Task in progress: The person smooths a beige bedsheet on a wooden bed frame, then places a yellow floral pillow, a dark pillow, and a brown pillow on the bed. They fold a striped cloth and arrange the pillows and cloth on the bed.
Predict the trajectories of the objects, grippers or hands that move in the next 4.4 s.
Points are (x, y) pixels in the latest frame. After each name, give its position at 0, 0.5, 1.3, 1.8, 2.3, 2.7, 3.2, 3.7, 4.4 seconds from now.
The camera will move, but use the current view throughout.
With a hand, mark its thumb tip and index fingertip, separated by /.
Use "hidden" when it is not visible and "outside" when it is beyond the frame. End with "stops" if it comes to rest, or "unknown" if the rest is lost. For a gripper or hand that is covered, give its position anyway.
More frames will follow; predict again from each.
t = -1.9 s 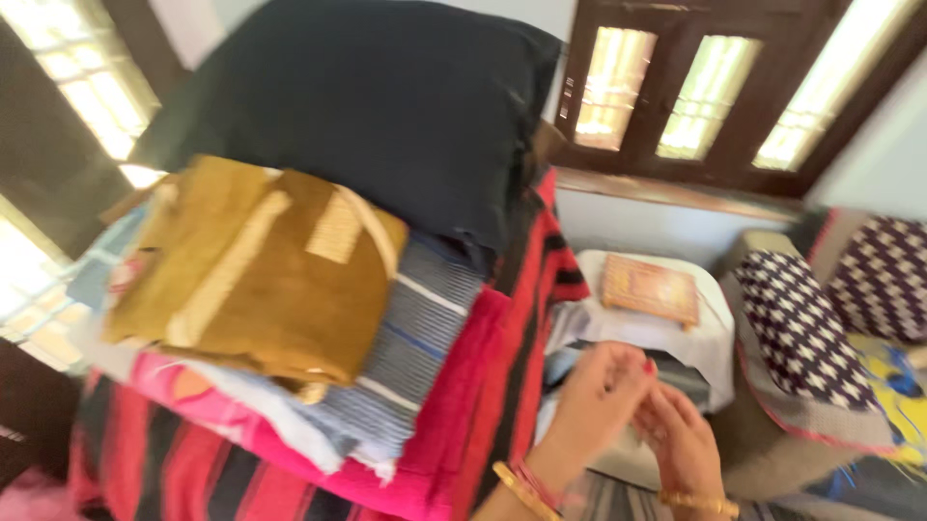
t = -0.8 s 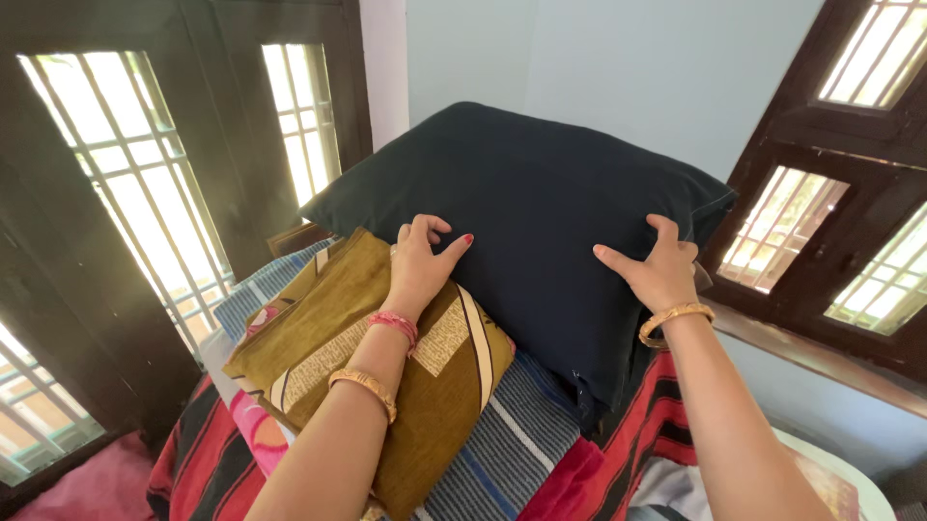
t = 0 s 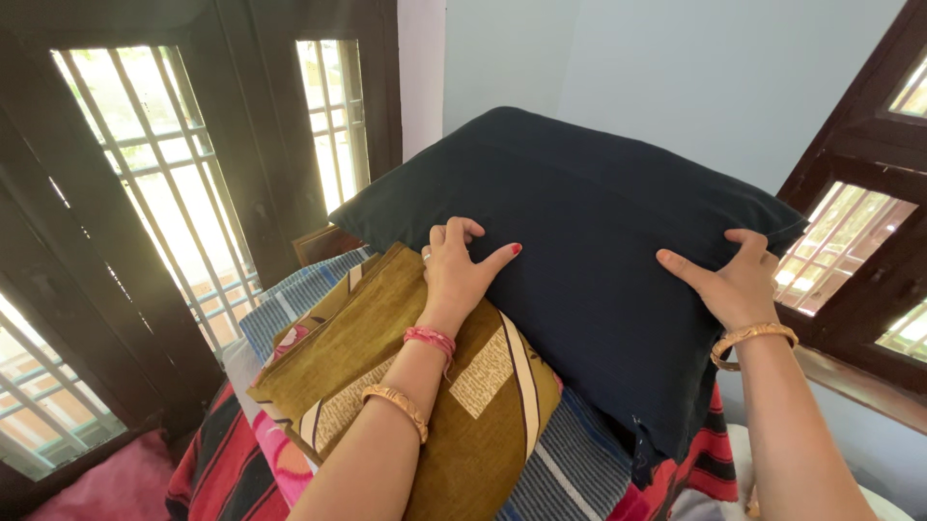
dark navy pillow: (577, 253) (570, 244) (585, 239) (585, 250) (590, 244) (593, 241) (590, 248) (599, 252) (605, 307)
left hand: (514, 250)/(478, 234) (514, 249)/(479, 232) (523, 248)/(493, 230) (522, 248)/(492, 232) (519, 247)/(491, 232) (517, 246)/(492, 233) (517, 249)/(493, 238) (506, 243)/(476, 239) (470, 224)/(394, 215)
right hand: (663, 258)/(739, 237) (654, 259)/(726, 237) (666, 259)/(739, 239) (671, 264)/(747, 244) (734, 256)/(769, 269) (734, 257)/(776, 266) (728, 265)/(766, 282) (778, 195)/(773, 195) (755, 337)/(773, 340)

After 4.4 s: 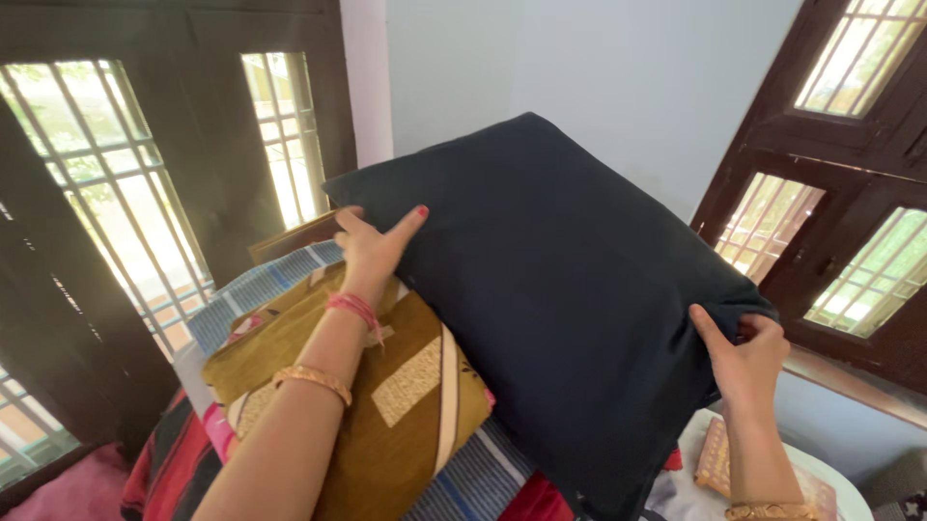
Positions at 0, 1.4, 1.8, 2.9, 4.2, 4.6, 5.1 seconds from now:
dark navy pillow: (558, 289) outside hidden hidden hidden hidden hidden
left hand: (421, 213)/(349, 208) (805, 493)/(837, 490) outside unknown

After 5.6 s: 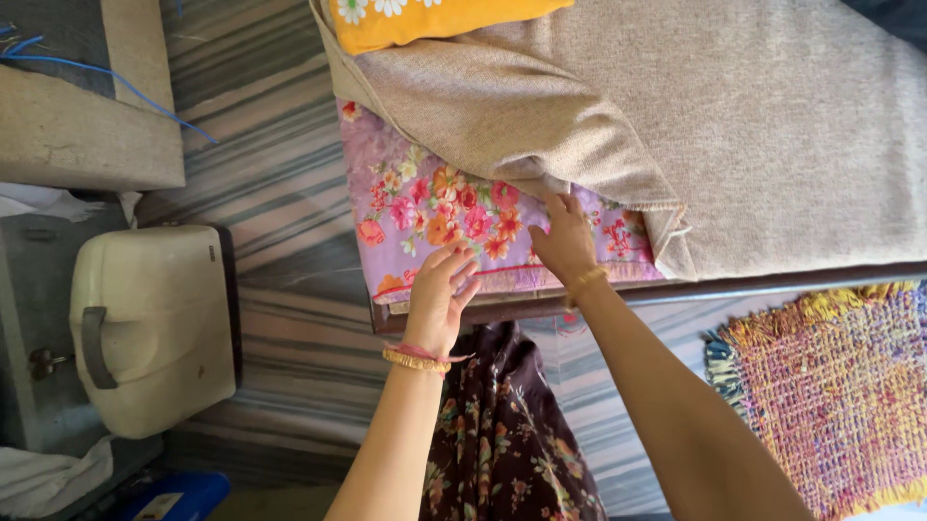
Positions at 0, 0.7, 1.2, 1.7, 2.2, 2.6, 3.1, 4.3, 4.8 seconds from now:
beige bedsheet: (681, 130) (608, 132) (563, 143) (598, 135) (604, 138) (597, 137) (585, 141) (562, 142) (559, 119)
left hand: (459, 257)/(459, 248) (409, 268)/(398, 271) (265, 342)/(276, 335) (387, 284)/(376, 277) (434, 263)/(425, 272) (422, 272)/(421, 275) (422, 287)/(415, 294) (385, 224)/(397, 224) (373, 234)/(372, 235)
right hand: (531, 232)/(544, 194) (417, 313)/(419, 312) (447, 357)/(457, 286) (546, 279)/(554, 262) (575, 259)/(573, 261) (578, 267)/(580, 264) (564, 274)/(567, 276) (572, 198)/(556, 215) (559, 246)/(552, 250)

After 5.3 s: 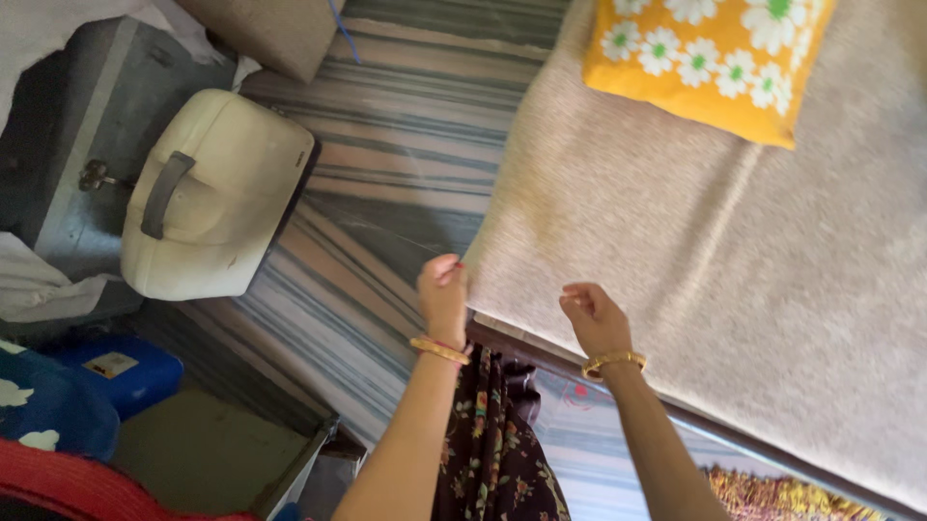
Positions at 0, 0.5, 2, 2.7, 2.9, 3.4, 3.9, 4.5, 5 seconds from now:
yellow floral pillow: (710, 58) (710, 58) (710, 58) (710, 58) (710, 58) (710, 58) outside (590, 45) outside
beige bedsheet: (710, 246) (710, 246) (659, 267) (659, 284) (659, 284) (659, 284) (659, 284) (490, 250) (522, 253)
left hand: (460, 265)/(456, 257) (538, 252)/(505, 228) (444, 297)/(439, 295) (414, 264)/(399, 265) (398, 228)/(398, 232) (387, 119)/(393, 126) (423, 86)/(426, 96) (433, 93)/(435, 91) (438, 109)/(435, 109)
right hand: (567, 298)/(570, 288) (559, 214)/(523, 187) (498, 194)/(482, 164) (508, 267)/(533, 230) (487, 264)/(522, 228) (535, 184)/(552, 199) (521, 103)/(537, 121) (565, 213)/(568, 206) (418, 163)/(417, 164)

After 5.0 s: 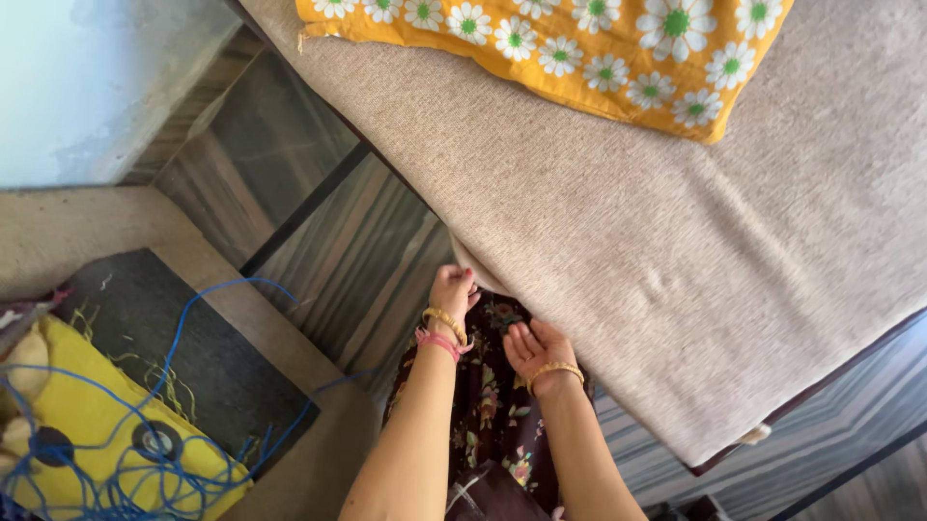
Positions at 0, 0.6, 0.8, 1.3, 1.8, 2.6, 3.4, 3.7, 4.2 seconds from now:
beige bedsheet: (681, 232) (660, 217) (660, 219) (647, 219) (651, 234) (800, 189) (800, 189) (752, 154) (737, 161)
left hand: (470, 269)/(466, 271) (483, 230)/(479, 224) (484, 218)/(482, 221) (448, 219)/(509, 199) (463, 186)/(507, 174) (576, 197)/(575, 141) (588, 166)/(595, 110) (582, 165)/(587, 110) (589, 169)/(592, 119)
right hand: (538, 323)/(533, 322) (562, 311)/(557, 306) (567, 303)/(557, 297) (630, 316)/(597, 270) (602, 307)/(571, 291) (607, 268)/(642, 222) (765, 303)/(825, 291) (819, 312)/(821, 325) (822, 304)/(846, 301)

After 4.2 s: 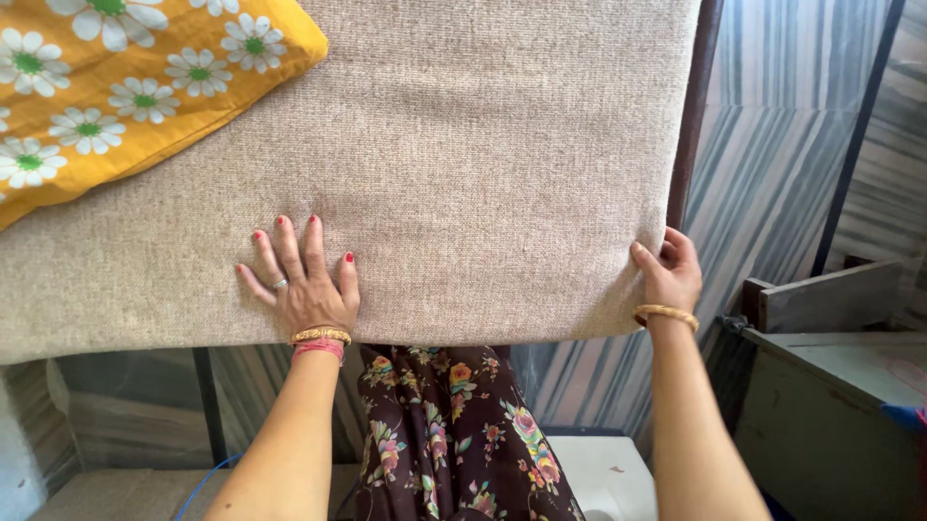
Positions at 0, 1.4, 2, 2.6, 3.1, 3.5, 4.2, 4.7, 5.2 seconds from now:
dark navy pillow: hidden outside outside outside outside outside outside outside (342, 128)
yellow floral pillow: (123, 87) (123, 87) (123, 87) outside (22, 227) outside outside stops
beige bedsheet: (463, 181) (457, 287) stops
left hand: (348, 258)/(313, 220) (41, 408)/(9, 416) outside outside outside outside (107, 224)/(74, 179) (5, 136)/(62, 133) (249, 128)/(240, 103)
right hand: (636, 246)/(658, 228) (265, 373)/(280, 317) (275, 268)/(297, 243) (191, 146)/(235, 135) (213, 289)/(264, 276) (183, 293)/(221, 238) outside/(192, 35) outside (694, 95)/(692, 140)

